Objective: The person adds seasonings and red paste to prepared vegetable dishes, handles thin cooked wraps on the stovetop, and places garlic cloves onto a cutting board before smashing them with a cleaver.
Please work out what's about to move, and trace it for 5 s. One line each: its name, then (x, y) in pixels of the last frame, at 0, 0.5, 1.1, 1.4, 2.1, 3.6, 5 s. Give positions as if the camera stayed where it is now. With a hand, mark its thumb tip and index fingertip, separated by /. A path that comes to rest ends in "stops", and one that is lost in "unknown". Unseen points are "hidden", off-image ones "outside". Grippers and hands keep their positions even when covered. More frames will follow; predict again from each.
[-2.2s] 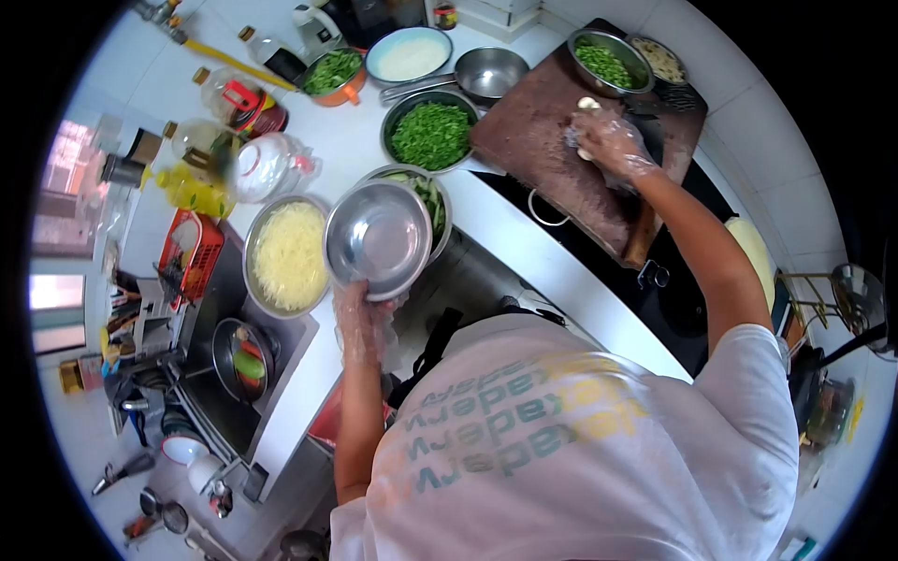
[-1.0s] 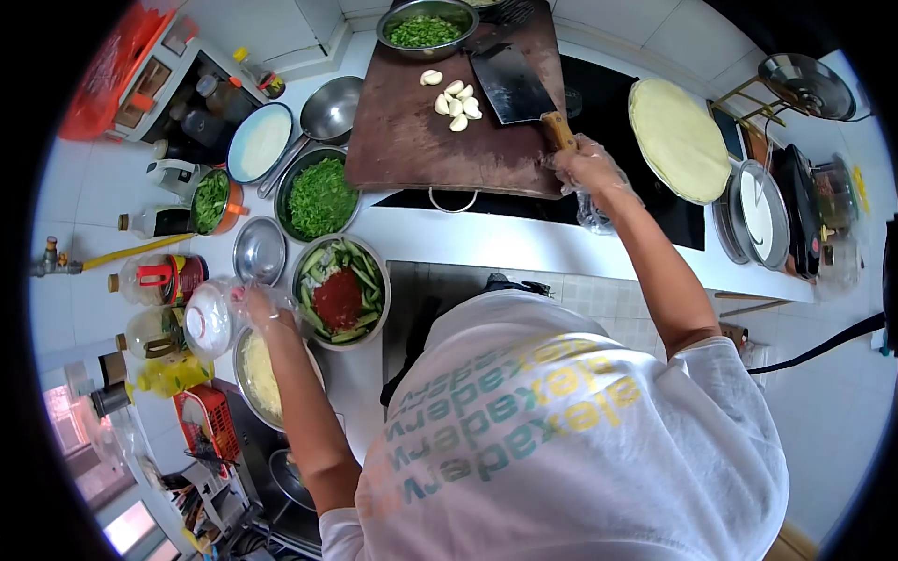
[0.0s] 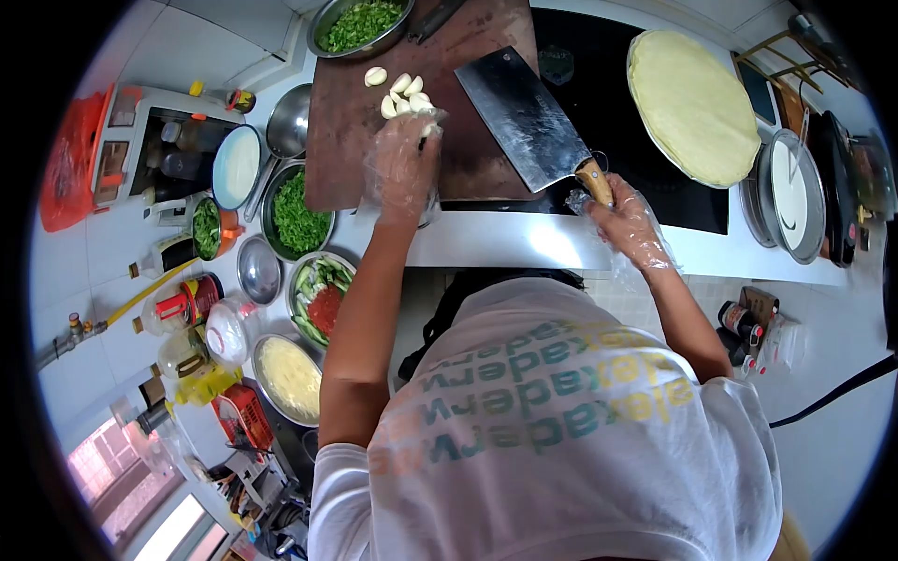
cleaver with wooden handle: (526, 122) (519, 127) (501, 102) (511, 95) (482, 94) (510, 155) (579, 121)
brown cutting board: (421, 109) (421, 109) (431, 85) (427, 90) (417, 95) (422, 105) (422, 105)
peeled garlic clove: (429, 130) (427, 107) stops
left hand: (435, 133)/(428, 117) (360, 151)/(339, 126) (319, 164)/(327, 175) (320, 174)/(331, 187) (308, 163)/(320, 179) (397, 192)/(379, 157) (428, 87)/(426, 76)
right hand: (585, 205)/(589, 186) (566, 223)/(569, 201) (535, 198)/(539, 181) (541, 190)/(541, 176) (518, 183)/(522, 174) (582, 240)/(577, 192) (599, 251)/(600, 190)

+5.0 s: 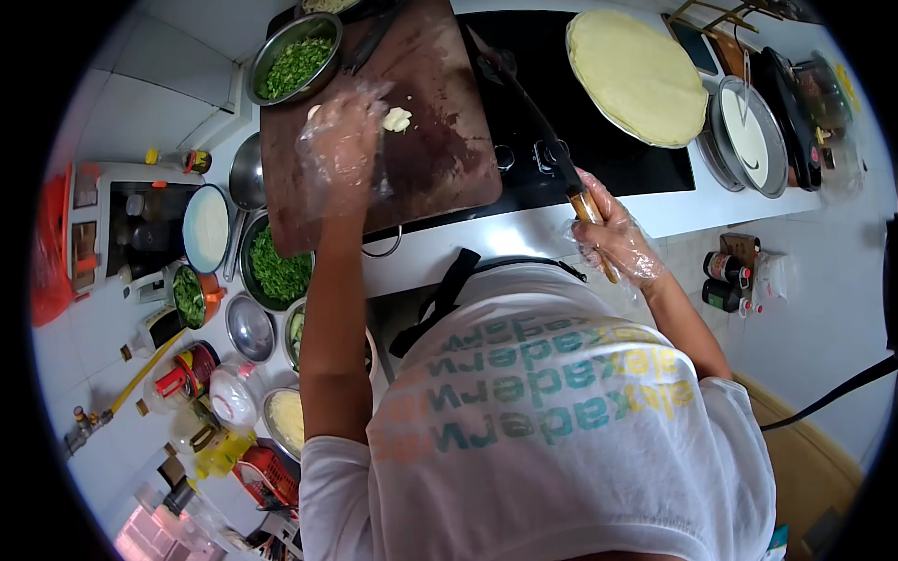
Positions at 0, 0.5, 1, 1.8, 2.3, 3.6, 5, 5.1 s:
cleaver with wooden handle: (533, 115) (528, 135) (503, 167) (527, 172) (519, 175) (506, 121) (512, 86) (519, 93)
peeled garlic clove: hidden (403, 142) (403, 119) (403, 86) stops
left hand: (381, 112)/(377, 101) (399, 148)/(394, 142) (421, 170)/(421, 157) (362, 117)/(352, 107) (394, 110)/(388, 99) (408, 140)/(402, 122) (356, 114)/(348, 101) (364, 115)/(357, 102)
right hand: (579, 233)/(567, 176) (575, 240)/(565, 182) (569, 261)/(556, 208) (578, 271)/(571, 218) (581, 269)/(571, 217) (557, 231)/(538, 188) (560, 203)/(549, 161) (567, 208)/(556, 166)

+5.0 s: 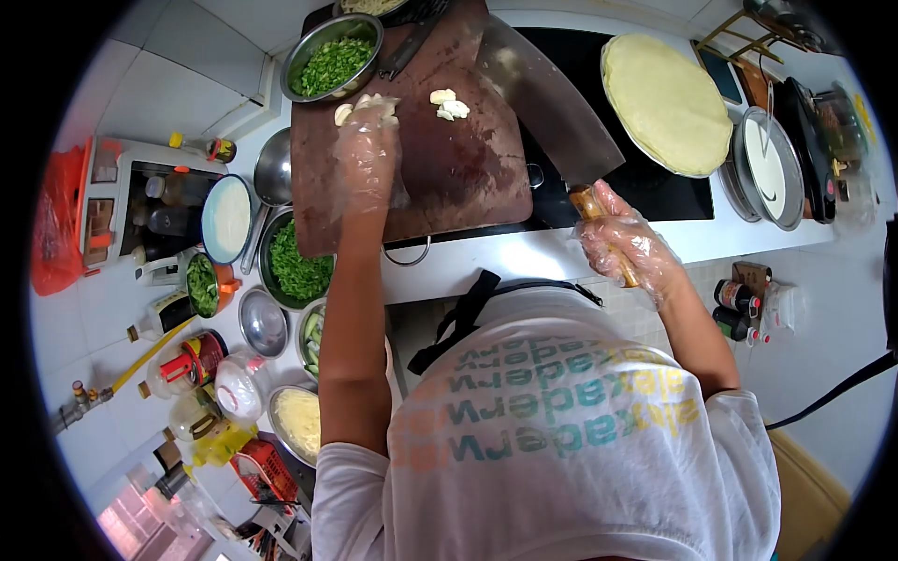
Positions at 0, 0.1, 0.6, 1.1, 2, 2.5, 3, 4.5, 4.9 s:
cleaver with wooden handle: (553, 109) (559, 116) (582, 143) (539, 177) (498, 204) (518, 170) (520, 167) (442, 184) (455, 187)
peeled garlic clove: hidden (401, 112) (426, 136) (453, 165) (453, 165) (453, 165) (453, 165) hidden hidden
left hand: (394, 121)/(387, 107) (401, 122)/(395, 108) (447, 168)/(446, 157) (406, 214)/(400, 185) (399, 243)/(371, 192) (408, 218)/(390, 188) (408, 212)/(389, 191) (336, 220)/(326, 208) (371, 218)/(357, 203)
right hand: (591, 229)/(582, 186) (597, 234)/(588, 191) (611, 272)/(597, 211) (589, 286)/(580, 227) (582, 264)/(560, 224) (581, 260)/(571, 209) (576, 257)/(568, 209) (544, 252)/(518, 215) (541, 256)/(520, 206)

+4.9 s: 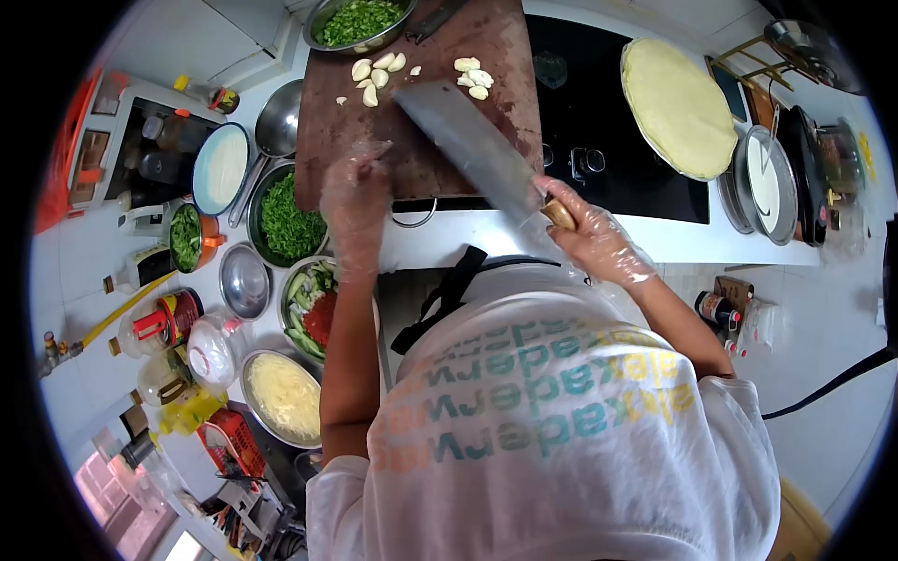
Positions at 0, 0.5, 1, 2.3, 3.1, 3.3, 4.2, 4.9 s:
cleaver with wooden handle: (474, 149) (555, 96) (557, 94) (487, 152) (493, 104) (469, 162) (561, 94) (504, 126)
left hand: (380, 172)/(369, 153) (463, 95)/(457, 79) (377, 138)/(375, 122) (393, 146)/(389, 141) (365, 171)/(357, 154) (364, 170)/(356, 155) (428, 81)/(435, 63) (406, 149)/(410, 128)
right hand: (552, 229)/(538, 176) (584, 206)/(570, 179) (589, 207)/(581, 204) (570, 236)/(569, 195) (559, 206)/(544, 157) (549, 225)/(527, 182) (589, 197)/(583, 165) (555, 222)/(540, 170)

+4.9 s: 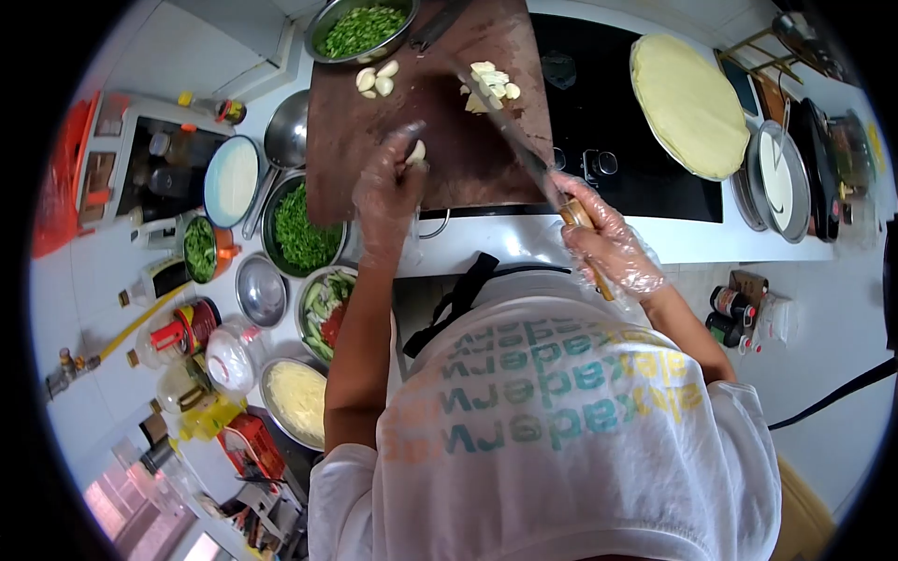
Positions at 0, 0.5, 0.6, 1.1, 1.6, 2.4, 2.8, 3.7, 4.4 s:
cleaver with wooden handle: (514, 137) (448, 186) (449, 185) (532, 112) (550, 113) (527, 125) (530, 136) (500, 139) (449, 128)
peeled garlic clove: hidden hidden hidden hidden (345, 87) (339, 92) (375, 127) (406, 133) hidden
left hand: (416, 162)/(419, 141) (343, 212)/(340, 198) (344, 209)/(340, 195) (429, 155)/(420, 131) (400, 89)/(394, 74) (355, 99)/(346, 81) (385, 128)/(379, 122) (405, 152)/(402, 133) (347, 187)/(347, 177)
right hand: (567, 234)/(551, 181) (537, 237)/(503, 202) (537, 237)/(505, 198) (574, 211)/(567, 177) (593, 226)/(579, 180) (577, 238)/(564, 186) (578, 248)/(565, 196) (566, 231)/(553, 184) (545, 223)/(525, 177)

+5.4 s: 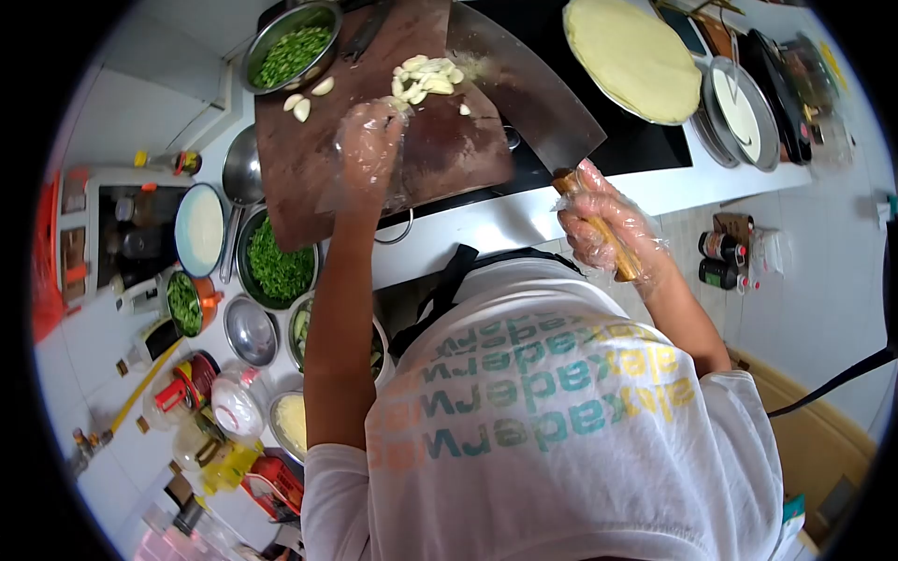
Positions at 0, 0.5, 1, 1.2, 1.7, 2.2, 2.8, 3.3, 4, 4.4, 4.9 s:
cleaver with wooden handle: (530, 95) (586, 129) (533, 114) (481, 72) (454, 109) (555, 62) (378, 148) (393, 140) (387, 148) (413, 138) (395, 184)
peeled garlic clove: (302, 109) (302, 109) (302, 109) (302, 109) (344, 137) (360, 159) (360, 159) (360, 159) (360, 159) (360, 159) hidden
left hand: (396, 124)/(391, 112) (437, 94)/(434, 82) (268, 139)/(273, 127) (285, 128)/(280, 113) (352, 140)/(345, 125) (320, 218)/(308, 204) (333, 238)/(314, 225) (337, 235)/(314, 224) (255, 325)/(246, 321) (254, 317)/(250, 319) (221, 310)/(216, 310)
right hand: (579, 198)/(557, 162) (606, 231)/(579, 172) (576, 215)/(557, 146) (559, 184)/(553, 116) (552, 195)/(544, 129) (579, 170)/(580, 116) (488, 215)/(452, 173) (484, 215)/(459, 170) (482, 213)/(451, 164) (506, 210)/(482, 161) (491, 224)/(451, 190)

